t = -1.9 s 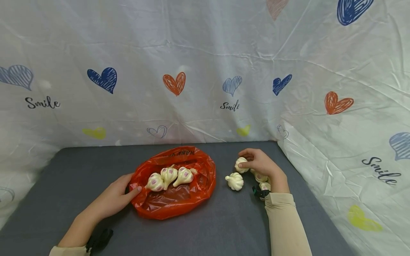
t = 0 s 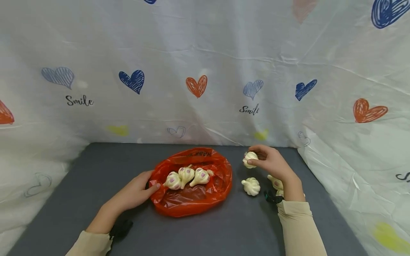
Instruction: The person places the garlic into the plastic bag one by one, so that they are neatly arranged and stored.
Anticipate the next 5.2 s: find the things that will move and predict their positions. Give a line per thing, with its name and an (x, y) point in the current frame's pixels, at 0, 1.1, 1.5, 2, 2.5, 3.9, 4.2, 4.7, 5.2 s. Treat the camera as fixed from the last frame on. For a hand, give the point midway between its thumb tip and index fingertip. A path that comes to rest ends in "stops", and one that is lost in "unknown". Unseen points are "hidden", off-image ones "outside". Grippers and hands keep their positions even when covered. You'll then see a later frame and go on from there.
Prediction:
white garlic bulb: (250, 160) (232, 161) (230, 161) (228, 162) (224, 163) (216, 170) (215, 172) (214, 173) (212, 176)
right hand: (246, 156) (229, 158) (226, 159) (223, 160) (220, 161) (210, 169) (209, 170) (207, 172) (205, 175)

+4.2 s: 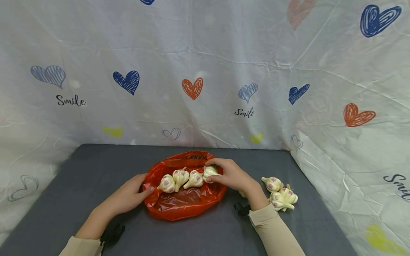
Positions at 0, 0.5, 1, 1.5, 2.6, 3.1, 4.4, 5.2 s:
right hand: (204, 172) (203, 174) (201, 177) (200, 178) (201, 173) (203, 171) (217, 162) (227, 160)

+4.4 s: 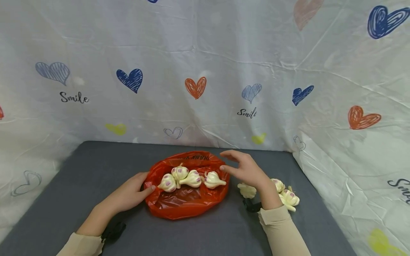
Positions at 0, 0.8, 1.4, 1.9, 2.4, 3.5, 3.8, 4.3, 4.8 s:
right hand: (218, 162) (228, 160) (228, 164) (233, 171) (236, 175) (235, 183) stops

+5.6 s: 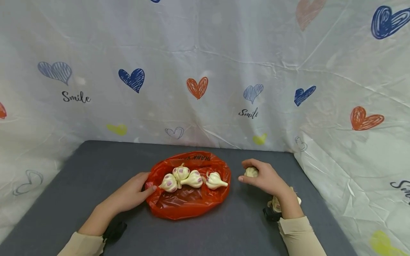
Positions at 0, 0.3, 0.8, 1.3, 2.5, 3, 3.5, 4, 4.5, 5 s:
white garlic bulb: (252, 174) (249, 171) (241, 170) (228, 167) (206, 172) (198, 179) (193, 185) (186, 191) (180, 196) (175, 200)
right hand: (238, 171) (237, 168) (228, 169) (214, 167) (191, 175) (185, 182) (178, 189) (170, 196) (164, 202) (160, 205)

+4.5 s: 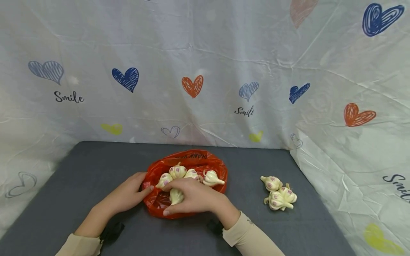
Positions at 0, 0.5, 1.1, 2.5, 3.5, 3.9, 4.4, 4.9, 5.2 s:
white garlic bulb: (177, 196) (172, 200) (170, 201) stops
right hand: (161, 202) (156, 205) (154, 206) (164, 195) (176, 183) (182, 180) (191, 174) (200, 167) (206, 164)

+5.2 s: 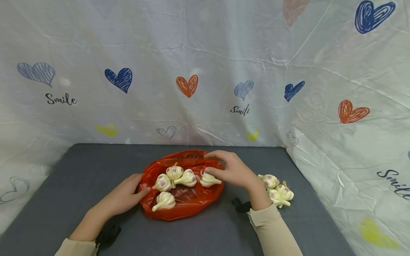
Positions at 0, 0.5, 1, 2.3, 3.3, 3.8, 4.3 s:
white garlic bulb with purple streaks: (270, 181) (270, 181) (270, 181) (270, 181) (271, 180) (272, 177) (272, 172)
right hand: (203, 164) (215, 162) (228, 159) (257, 168) (263, 176) (263, 172) (263, 166)

